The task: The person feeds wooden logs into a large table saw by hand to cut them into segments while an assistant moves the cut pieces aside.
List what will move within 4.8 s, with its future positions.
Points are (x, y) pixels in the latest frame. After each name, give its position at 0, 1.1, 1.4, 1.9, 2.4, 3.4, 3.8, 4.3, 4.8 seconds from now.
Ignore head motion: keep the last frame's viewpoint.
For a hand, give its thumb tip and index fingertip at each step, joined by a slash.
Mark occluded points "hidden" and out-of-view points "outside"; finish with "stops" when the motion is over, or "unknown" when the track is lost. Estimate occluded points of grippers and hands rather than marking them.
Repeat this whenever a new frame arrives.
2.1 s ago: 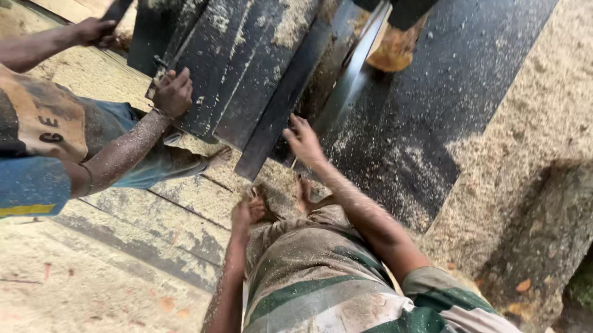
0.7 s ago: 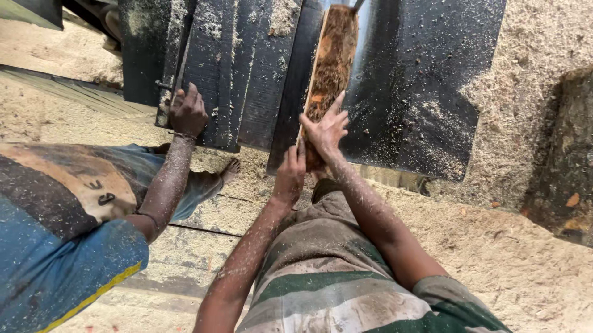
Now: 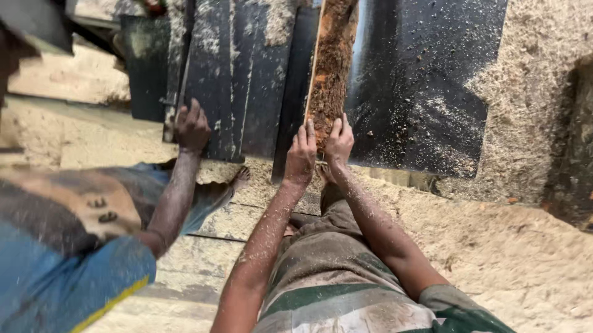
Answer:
orange-brown wood slab with bark: (332, 69) outside outside outside (358, 28) (405, 77) (341, 159) (339, 139) (349, 121)
left hand: (307, 134)/(307, 115) (295, 88)/(286, 69) (267, 201)/(257, 192) (250, 226)/(249, 230) (250, 209)/(248, 210) (268, 219)/(260, 213) (315, 224)/(316, 225) (319, 202)/(319, 209) (307, 200)/(307, 207)
right hand: (339, 116)/(344, 111) (420, 136)/(410, 136) (407, 122)/(398, 118) (355, 128)/(351, 120) (372, 120)/(369, 115) (382, 126)/(423, 111) (321, 205)/(353, 186) (327, 185)/(347, 170) (348, 138)/(362, 125)

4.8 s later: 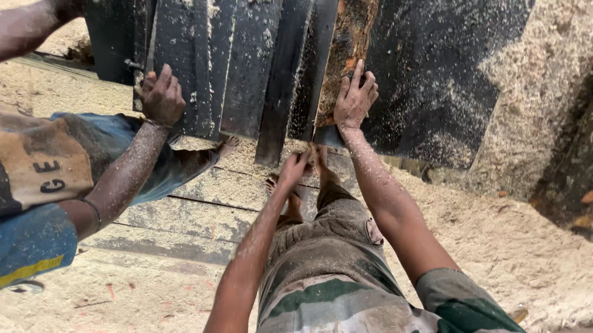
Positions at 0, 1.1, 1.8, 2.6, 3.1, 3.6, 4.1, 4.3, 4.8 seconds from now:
orange-brown wood slab with bark: (348, 56) hidden (383, 5) (295, 44) outside hidden hidden hidden hidden
thick rough-barked log: (570, 166) (570, 166) (570, 166) (570, 166) (570, 166) (570, 166) outside (592, 110) (570, 77)
left hand: (306, 153)/(307, 162) (278, 211)/(278, 211) (258, 188)/(249, 188) (277, 138)/(293, 146) (270, 44)/(283, 61) (297, 123)/(291, 107) (284, 156)/(280, 145) (290, 147)/(287, 140) (339, 161)/(335, 155)
right hand: (347, 76)/(363, 60) outside (376, 41)/(422, 19) (278, 79)/(301, 59) (344, 123)/(349, 110) (412, 160)/(416, 152) outside outside (573, 70)/outside

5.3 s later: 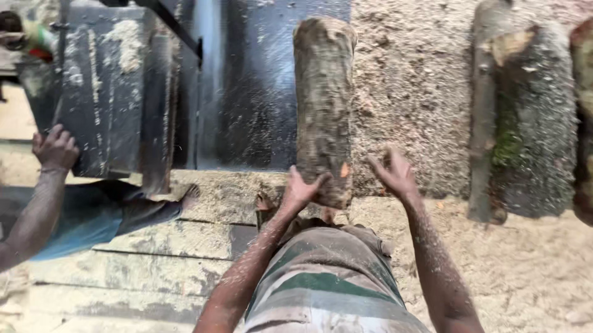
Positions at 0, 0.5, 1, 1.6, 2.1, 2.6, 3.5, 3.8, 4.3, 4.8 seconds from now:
thick rough-barked log: (324, 111) (321, 105) (335, 122) (268, 157) (250, 116) (232, 56) (248, 9) (245, 7) (247, 5) (248, 18)
left hand: (320, 172)/(296, 172) (317, 179)/(312, 181) (312, 177)/(321, 178) (260, 230)/(238, 201) (240, 183)/(226, 164) (217, 123)/(209, 109) (246, 61)/(227, 68) (251, 67)/(227, 70) (253, 50)/(228, 53) (246, 61)/(225, 62)
right hand: (363, 156)/(384, 143) (330, 173)/(360, 151) (334, 164)/(343, 165) (282, 212)/(302, 205) (264, 165)/(285, 165) (245, 108)/(272, 113) (259, 47)/(292, 52) (260, 57)/(292, 62) (263, 42)/(292, 46) (274, 37)/(302, 40)

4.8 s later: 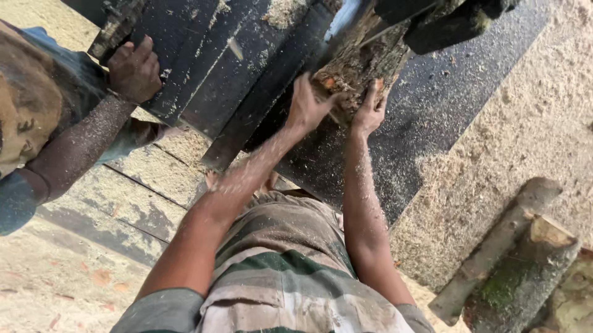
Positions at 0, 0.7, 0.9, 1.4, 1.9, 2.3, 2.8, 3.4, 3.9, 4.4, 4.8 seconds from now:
thick rough-barked log: (369, 56) (361, 18) (414, 10) (414, 10) (346, 173) (300, 205) (311, 150) (333, 92) (333, 87) (335, 73) (343, 47)
left hand: (342, 100)/(308, 73) (254, 163)/(251, 158) (239, 185)/(236, 181) (238, 220)/(238, 213) (304, 260)/(296, 229) (248, 246)/(246, 230) (270, 242)/(253, 186) (294, 171)/(284, 121) (297, 145)/(282, 112) (288, 101)/(286, 98) (308, 52)/(303, 56)
right hand: (376, 83)/(390, 92) (408, 9)/(416, 24) (442, 46)/(446, 47) (413, 147)/(407, 144) (340, 235)/(347, 228) (273, 276)/(308, 259) (278, 207)/(317, 200) (307, 140)/(339, 143) (314, 135)/(338, 134) (318, 122)/(341, 121) (338, 76)/(359, 82)

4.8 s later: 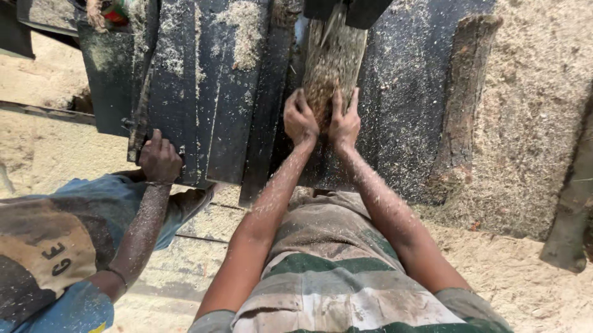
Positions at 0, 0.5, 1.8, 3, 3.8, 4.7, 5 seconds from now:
thick rough-barked log: (332, 60) (331, 39) (377, 87) (329, 107) (312, 50) (296, 12) (295, 6)
left hand: (300, 91)/(297, 93) (294, 138)/(292, 129) (279, 249)/(246, 245) (324, 224)/(287, 186) (295, 129)/(277, 102) (289, 16)/(277, 7) outside
right hand: (337, 97)/(360, 90) (358, 32)/(379, 30) (355, 174)/(350, 160) (294, 172)/(350, 148) (297, 113)/(327, 103) (358, 79)/(342, 75) (396, 143)/(381, 141)

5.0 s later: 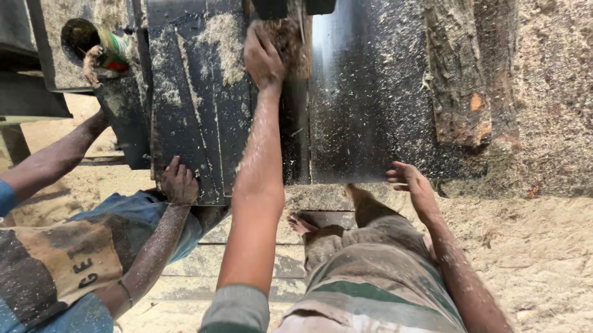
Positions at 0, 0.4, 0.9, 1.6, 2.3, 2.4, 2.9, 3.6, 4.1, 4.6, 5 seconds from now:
split log piece with orange spot: (456, 67) (444, 78) (400, 140) (305, 182) (304, 67) (291, 57) hidden hidden hidden hidden hidden
thin brown bark offcut: (498, 74) (498, 74) (498, 74) (498, 74) (498, 74) (498, 74) (440, 133) (317, 195) (329, 184) (333, 175) (296, 112)
left hand: (257, 29)/(256, 22) (273, 96)/(265, 82) (319, 253)/(317, 247) (312, 233)/(323, 234) (276, 278)/(280, 281) (266, 283)/(275, 292) (280, 253)/(272, 250) (318, 249)/(327, 250) (328, 239)/(337, 240) (340, 254)/(350, 249) (292, 254)/(298, 249)
right hand: (409, 166)/(394, 163) (418, 123)/(459, 102) (365, 188)/(403, 165) (326, 257)/(332, 233) (318, 126)/(334, 88) (341, 121)/(364, 89) (386, 168)/(432, 163) (336, 265)/(342, 236) (355, 244)/(356, 217) (359, 234)/(357, 213) (315, 175)/(315, 146)

